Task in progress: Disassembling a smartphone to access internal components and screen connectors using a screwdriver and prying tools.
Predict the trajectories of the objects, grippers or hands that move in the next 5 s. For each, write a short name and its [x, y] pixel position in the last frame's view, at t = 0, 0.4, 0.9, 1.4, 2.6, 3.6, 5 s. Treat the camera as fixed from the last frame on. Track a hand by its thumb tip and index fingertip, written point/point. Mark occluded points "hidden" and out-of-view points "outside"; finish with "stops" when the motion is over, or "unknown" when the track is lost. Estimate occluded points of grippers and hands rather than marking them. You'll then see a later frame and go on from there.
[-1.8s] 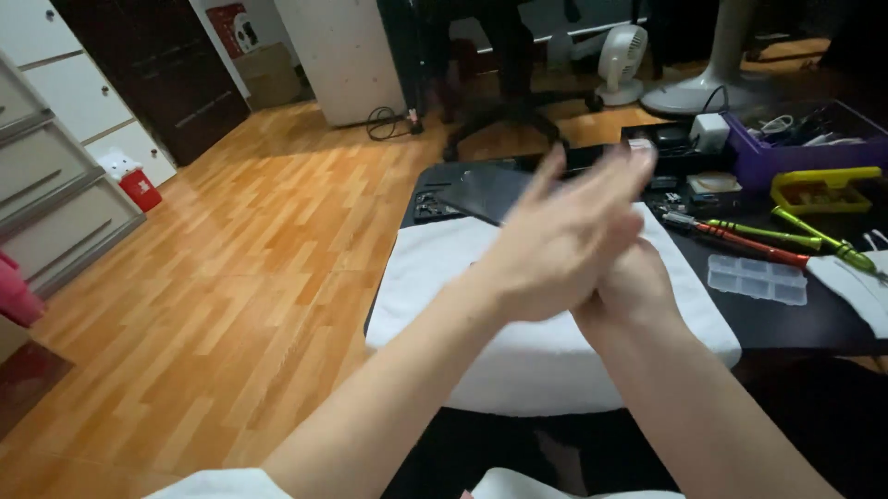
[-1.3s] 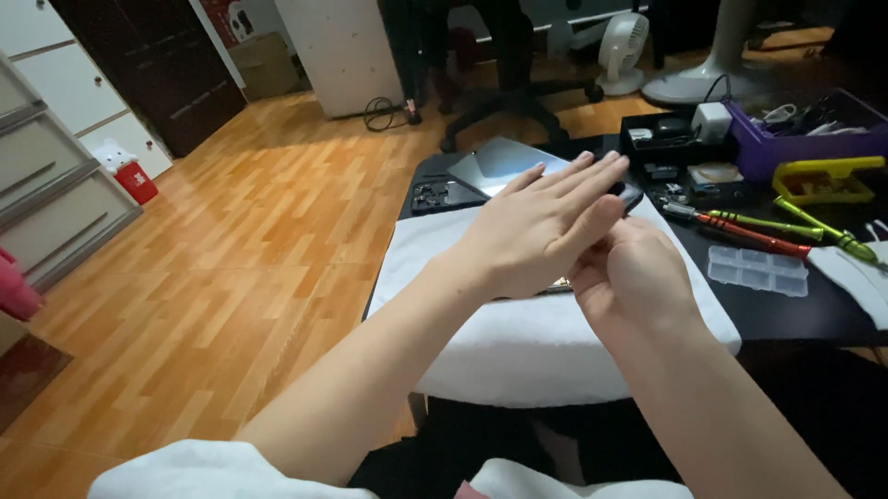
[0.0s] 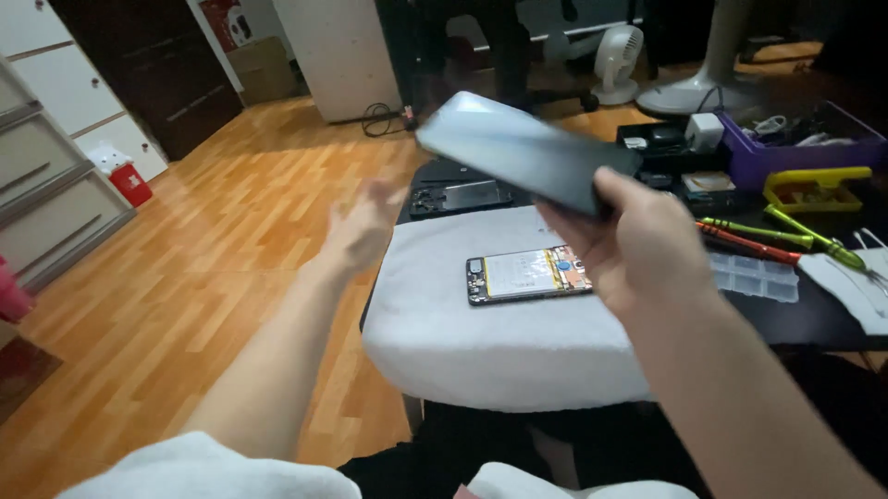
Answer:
dark glossy phone back cover: [524, 152] [517, 188] [516, 121] [562, 155] stops
left hand: [385, 189]/[400, 189] [392, 211]/[385, 243] [467, 132]/[461, 141] [524, 153]/[512, 164] [541, 306]/[515, 247] [538, 294]/[520, 254] [539, 292]/[518, 254]
right hand: [605, 175]/[599, 176] [598, 184]/[581, 188] [625, 168]/[626, 166] [623, 235]/[601, 222] [609, 262]/[603, 250] [557, 252]/[554, 247] [557, 246]/[561, 252]

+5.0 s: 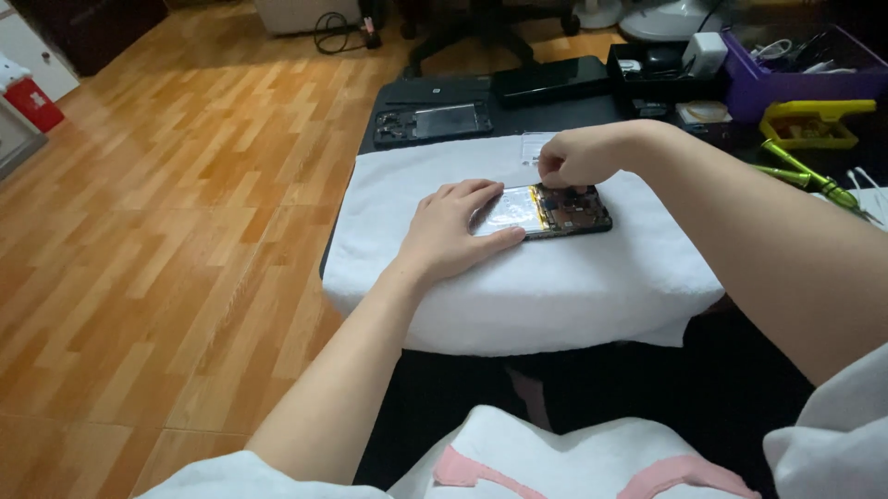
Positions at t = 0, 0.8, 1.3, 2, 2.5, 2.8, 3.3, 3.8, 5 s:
small blue fingerprint sensor with flex cable: [551, 200] [617, 153] [615, 143] [543, 104] [531, 117] stops
left hand: [528, 231]/[501, 187] [538, 193]/[517, 169] [615, 134]/[601, 144] [537, 97]/[515, 98] [525, 111]/[481, 85] [526, 113]/[486, 89] [515, 46]/[499, 53] [518, 152]/[532, 172] [531, 204]/[531, 183]
right hand: [545, 178]/[548, 185] [638, 138]/[634, 116] [648, 127]/[647, 121] [633, 158]/[619, 152] [636, 156]/[622, 151] [637, 156]/[623, 149] [626, 166]/[613, 161] [623, 167]/[623, 161] [614, 163]/[618, 161]

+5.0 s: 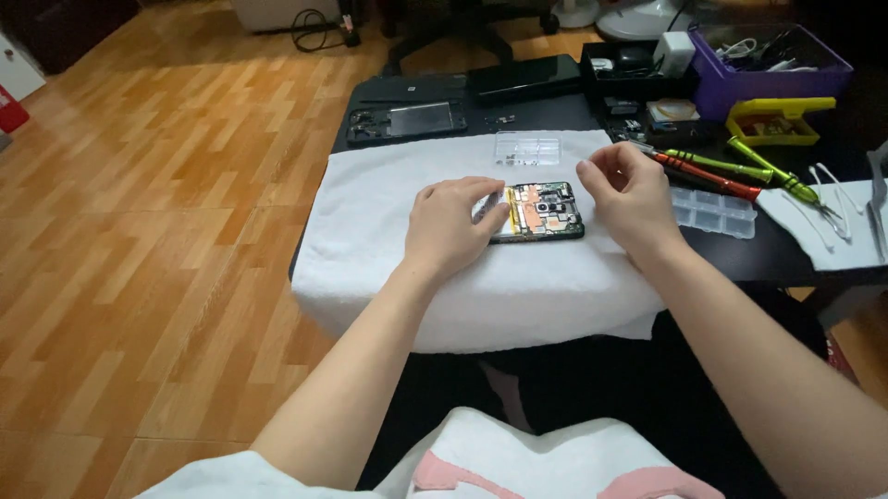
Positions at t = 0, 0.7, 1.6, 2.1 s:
right hand: [583, 167]/[587, 165] [722, 181]/[732, 174] unknown

